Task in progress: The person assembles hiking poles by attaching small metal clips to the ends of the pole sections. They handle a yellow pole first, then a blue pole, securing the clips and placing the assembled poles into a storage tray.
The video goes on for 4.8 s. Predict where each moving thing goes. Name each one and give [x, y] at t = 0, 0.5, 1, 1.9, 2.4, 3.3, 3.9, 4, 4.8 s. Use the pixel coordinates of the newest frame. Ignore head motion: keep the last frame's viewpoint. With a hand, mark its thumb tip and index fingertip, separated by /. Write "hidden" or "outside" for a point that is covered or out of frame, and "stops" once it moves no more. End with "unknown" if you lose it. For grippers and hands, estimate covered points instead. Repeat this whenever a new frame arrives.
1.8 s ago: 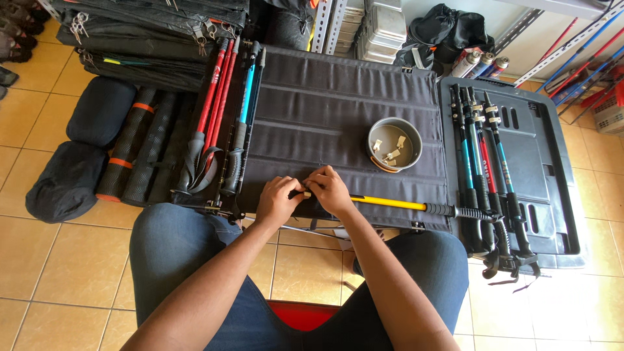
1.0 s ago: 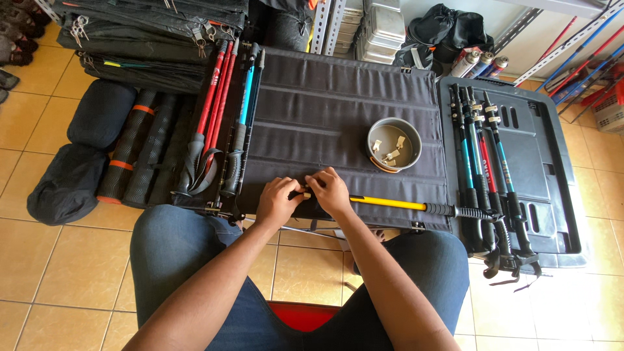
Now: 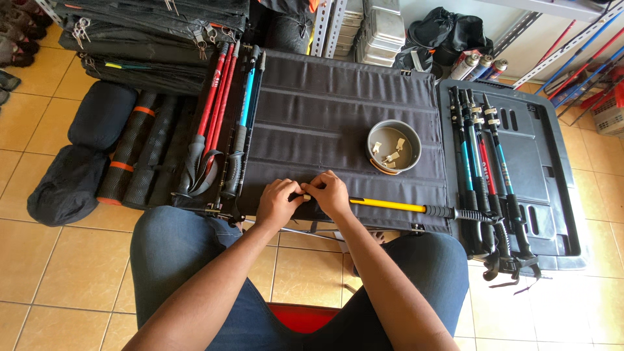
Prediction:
left hand: [304, 199]/[299, 195] [304, 197]/[299, 195] [304, 198]/[299, 195] [305, 198]/[300, 192] [304, 194]/[303, 187] [311, 204]/[306, 182] [309, 200]/[308, 181] [309, 199]/[308, 181] [308, 192]/[311, 172]
right hand: [305, 184]/[313, 188] [308, 182]/[310, 187] [305, 186]/[309, 181] [310, 180]/[314, 184] [314, 198]/[312, 184] [312, 201]/[313, 188] [313, 195]/[312, 190] [313, 196]/[313, 191] [323, 198]/[325, 187]

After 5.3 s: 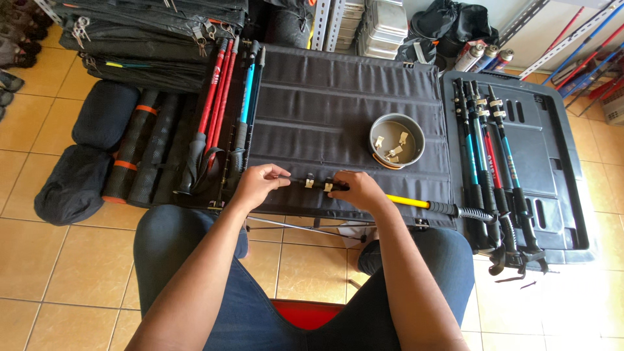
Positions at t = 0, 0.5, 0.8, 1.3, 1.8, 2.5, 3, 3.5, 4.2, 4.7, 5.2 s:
yellow hiking pole: [394, 199] [394, 199] [394, 197] [394, 197] [391, 195] [391, 196] [391, 195] [390, 197] [424, 178] [482, 168] [534, 165]
left hand: [288, 183]/[288, 174] [295, 182]/[294, 176] [307, 185]/[310, 169] [309, 189]/[317, 177] [276, 166]/[280, 164] [286, 169]/[282, 167] [303, 187]/[299, 159] [311, 186]/[303, 176] [314, 189]/[307, 163] [295, 200]/[283, 177] [283, 202]/[273, 176]
right hand: [331, 196]/[336, 187] [343, 192]/[339, 186] [340, 187]/[336, 180] [340, 188]/[337, 181] [343, 187]/[341, 179] [341, 189]/[339, 181] [359, 190]/[355, 181] [391, 204]/[392, 195] [446, 205]/[448, 196] [492, 194]/[491, 198] [532, 187]/[532, 192]

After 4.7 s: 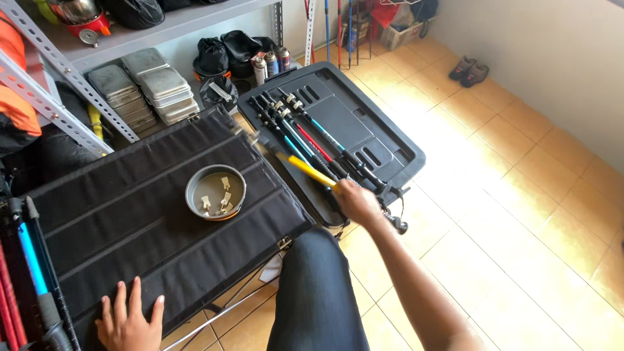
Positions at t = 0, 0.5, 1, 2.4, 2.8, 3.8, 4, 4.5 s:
yellow hiking pole: [314, 174] [358, 147] [364, 147] [361, 146] stops
red hiking pole with black grip: [323, 152] [323, 152] [323, 152] [323, 152] [323, 152] [341, 158] stops
left hand: [163, 298]/[137, 281] [152, 307]/[125, 286] [151, 294]/[128, 274] [156, 279]/[134, 259] [155, 281]/[134, 260] [157, 278]/[136, 257] stops
right hand: [335, 190]/[338, 193] [367, 165]/[371, 167] [368, 176]/[372, 169] [368, 163]/[369, 164] [364, 164]/[365, 163] [341, 178]/[339, 171] [341, 178]/[339, 168] [341, 180]/[340, 173]

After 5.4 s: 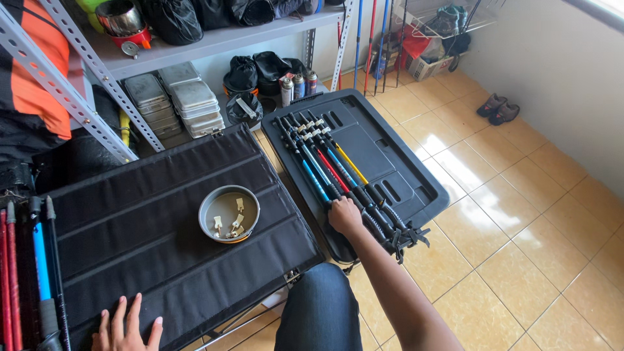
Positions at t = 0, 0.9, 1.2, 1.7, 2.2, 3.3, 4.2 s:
right hand: [331, 209]/[335, 213] [327, 211]/[331, 207] [329, 210]/[331, 207] [328, 210]/[333, 208] [337, 202]/[340, 205] [343, 213]/[345, 213] [360, 205]/[365, 203]

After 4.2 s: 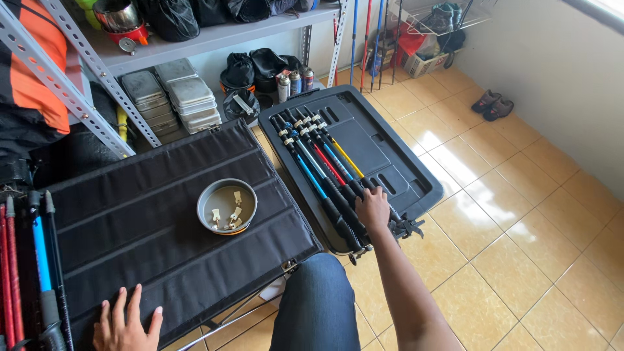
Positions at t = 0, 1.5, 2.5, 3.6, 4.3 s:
yellow hiking pole: [352, 164] [314, 184] stops
blue pole handle section: [45, 281] [45, 281] outside [105, 283] [154, 266]
left hand: [164, 307]/[139, 287] [215, 283]/[207, 258] [105, 299]/[83, 284] [128, 302]/[127, 293] [104, 311]/[80, 299]
right hand: [356, 197]/[361, 194] [234, 277]/[236, 251] [210, 291]/[207, 269] [197, 267]/[198, 250] [239, 247]/[230, 232]

